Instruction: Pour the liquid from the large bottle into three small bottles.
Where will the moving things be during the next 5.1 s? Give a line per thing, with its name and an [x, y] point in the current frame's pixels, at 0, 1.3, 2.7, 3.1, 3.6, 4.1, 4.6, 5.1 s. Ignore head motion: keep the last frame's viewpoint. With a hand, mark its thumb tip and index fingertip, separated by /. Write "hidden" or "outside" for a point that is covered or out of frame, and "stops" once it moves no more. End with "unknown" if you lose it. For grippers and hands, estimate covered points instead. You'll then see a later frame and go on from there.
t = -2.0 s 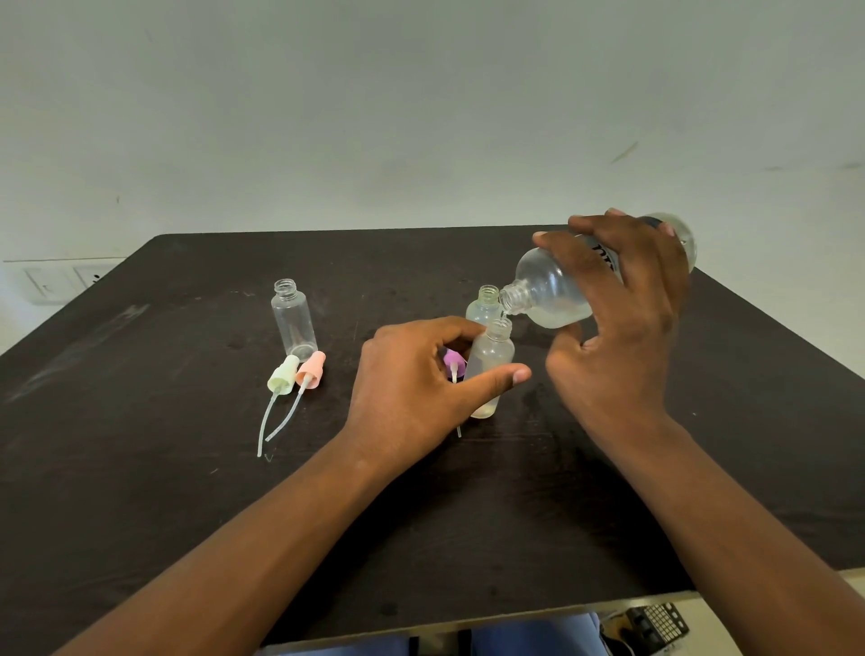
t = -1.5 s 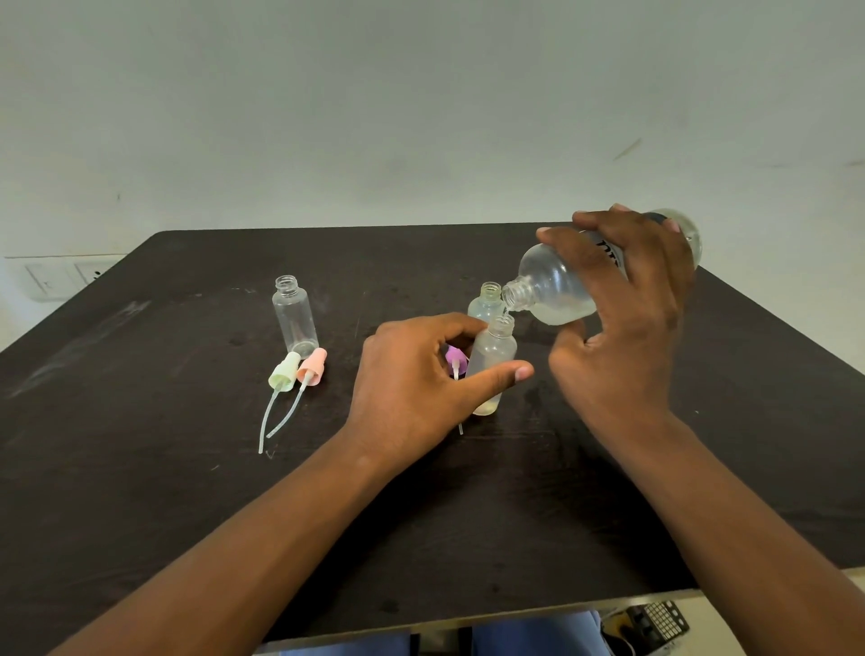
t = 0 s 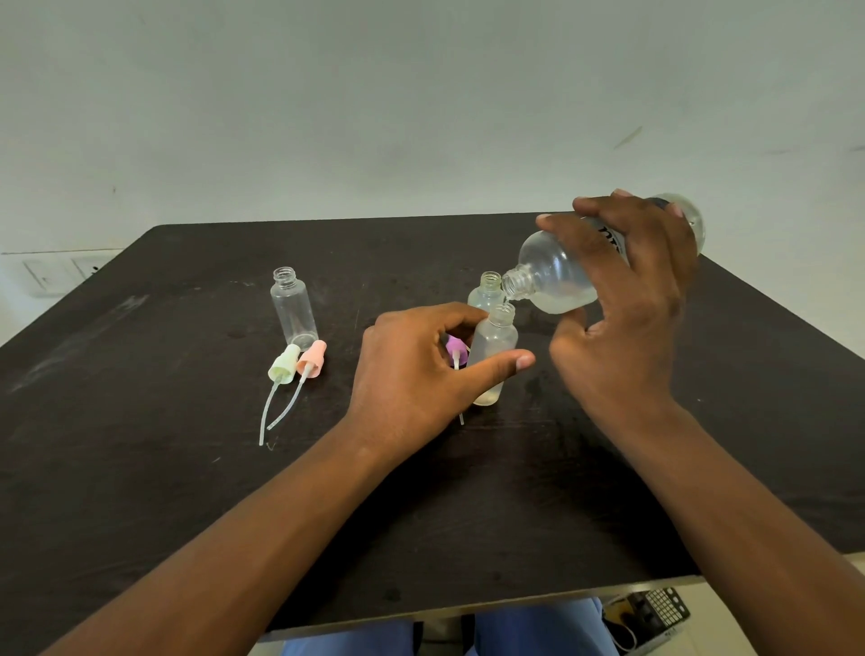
large clear plastic bottle with blue label: [604, 252] [601, 252] [586, 259] [582, 260] [578, 271] stops
small clear plastic bottle: [493, 353] [494, 352] [434, 302] [404, 299] [401, 311] stops
small clear plastic bottle: [293, 308] [293, 308] [293, 308] [293, 308] [293, 308] [293, 308] [291, 310] [286, 292]
left hand: [529, 352]/[502, 324] [529, 352]/[502, 323] [458, 281]/[434, 267] [425, 274]/[400, 266] [421, 287]/[394, 283] [419, 271]/[366, 224] [295, 284]/[263, 266] [297, 268]/[272, 247]
right hand: [593, 303]/[560, 221] [586, 305]/[559, 222] [537, 282]/[601, 204] [534, 271]/[609, 211] [531, 268]/[601, 215] stops

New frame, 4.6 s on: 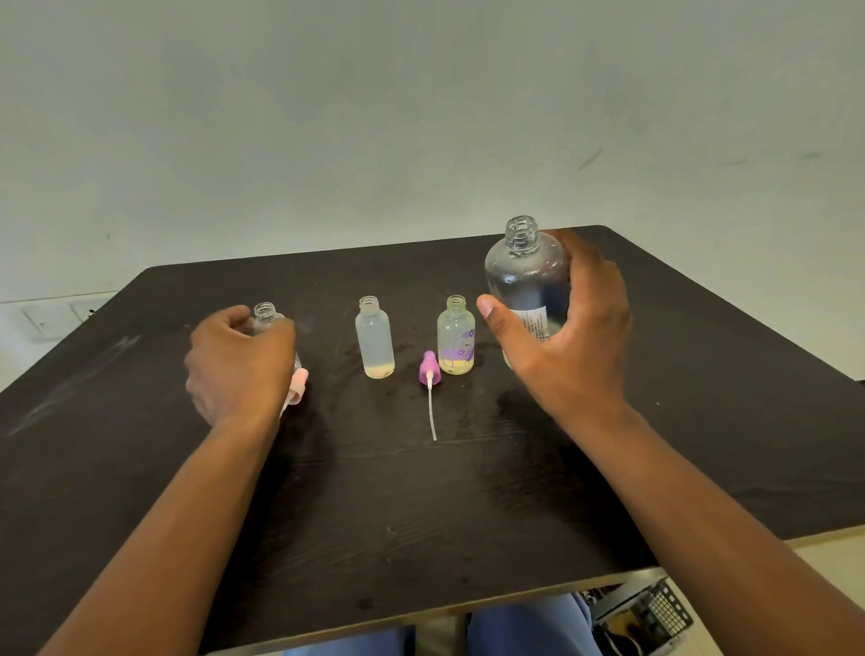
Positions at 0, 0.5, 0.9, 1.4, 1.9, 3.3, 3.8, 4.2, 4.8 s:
large clear plastic bottle with blue label: [528, 293] [529, 291] [530, 289] [525, 289] [518, 295] [541, 280] [542, 278] [543, 276] [547, 271]
small clear plastic bottle: [272, 341] [265, 325] [279, 288] [381, 320] [427, 346] [457, 367] [460, 369] stops
left hand: [273, 317]/[244, 302] [274, 302]/[251, 285] [291, 260]/[258, 251] [396, 303]/[373, 280] [442, 337]/[421, 308] [475, 362]/[456, 327] [480, 362]/[457, 327] [483, 364]/[461, 330] [484, 366]/[461, 333]
right hand: [486, 295]/[545, 243] [485, 294]/[546, 243] [486, 295]/[546, 243] [483, 299]/[542, 246] [482, 317]/[525, 246] [531, 324]/[505, 250] [540, 320]/[505, 252] stops

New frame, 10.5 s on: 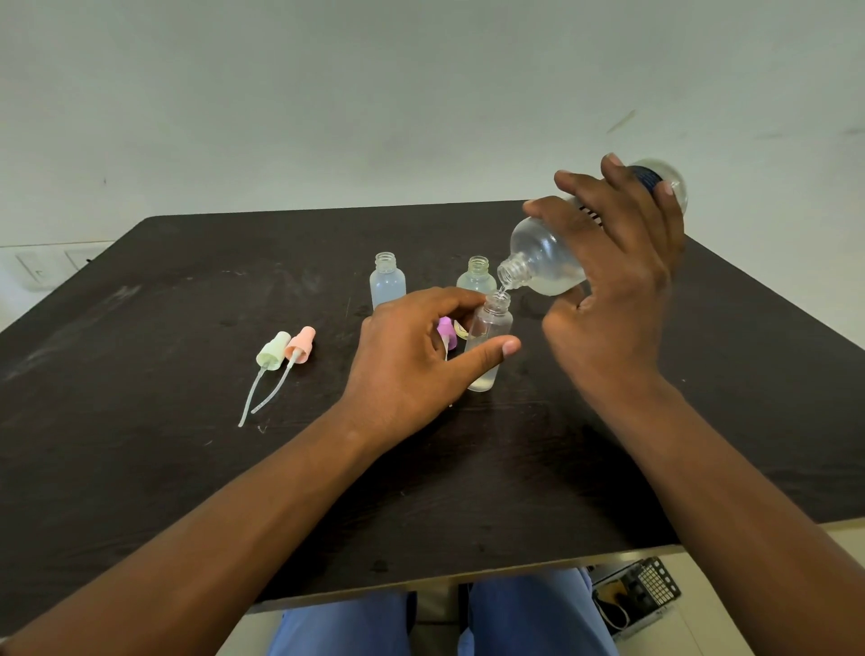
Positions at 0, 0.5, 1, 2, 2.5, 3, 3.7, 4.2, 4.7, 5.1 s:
right hand: [578, 285]/[545, 208] [581, 283]/[544, 206] [582, 286]/[544, 209] [582, 283]/[545, 209] [582, 284]/[544, 209] [583, 281]/[543, 208] [581, 278]/[540, 211] [581, 273]/[538, 212] [579, 266]/[540, 210] [578, 266]/[538, 212]

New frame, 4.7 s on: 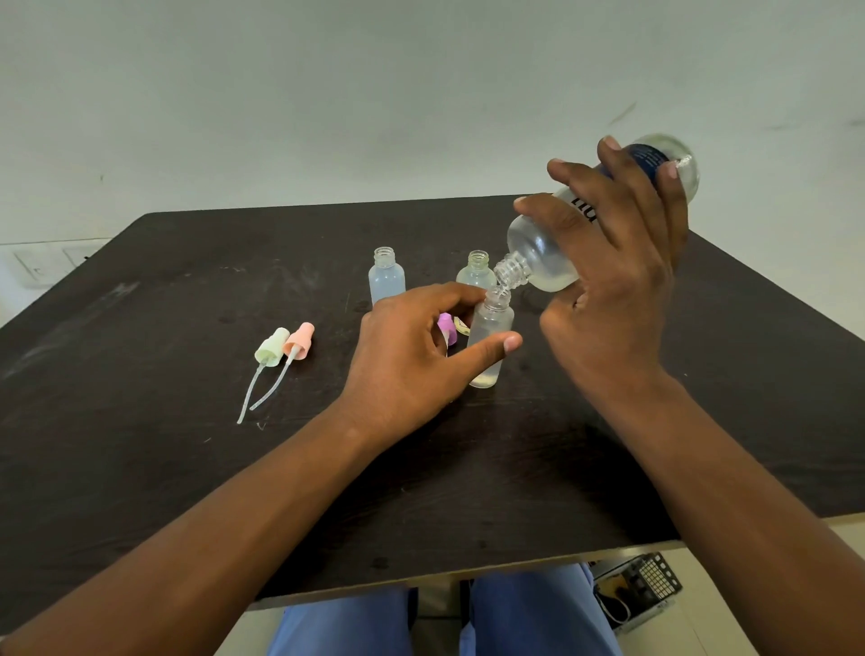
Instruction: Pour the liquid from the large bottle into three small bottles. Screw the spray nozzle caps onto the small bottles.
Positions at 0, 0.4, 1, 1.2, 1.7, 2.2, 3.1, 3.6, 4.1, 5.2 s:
large clear plastic bottle with blue label: [597, 212] [597, 212] [597, 209] [598, 209] [593, 214] [566, 242] [535, 269] stops
small clear plastic bottle: [491, 337] [491, 338] [491, 338] [492, 337] [490, 336] [476, 314] [310, 256] [307, 276] [303, 288] hidden
left hand: [514, 332]/[488, 298] [513, 331]/[489, 297] [512, 332]/[489, 298] [514, 333]/[490, 300] [513, 330]/[493, 297] [497, 305]/[475, 271] [314, 230]/[302, 218] [312, 241]/[294, 235] [313, 261]/[291, 255] [366, 233]/[357, 213]
right hand: [580, 259]/[540, 202] [579, 258]/[539, 204] [576, 242]/[537, 204] [577, 242]/[536, 203] [576, 258]/[534, 205] [532, 267]/[564, 186] [498, 254]/[543, 211] stops

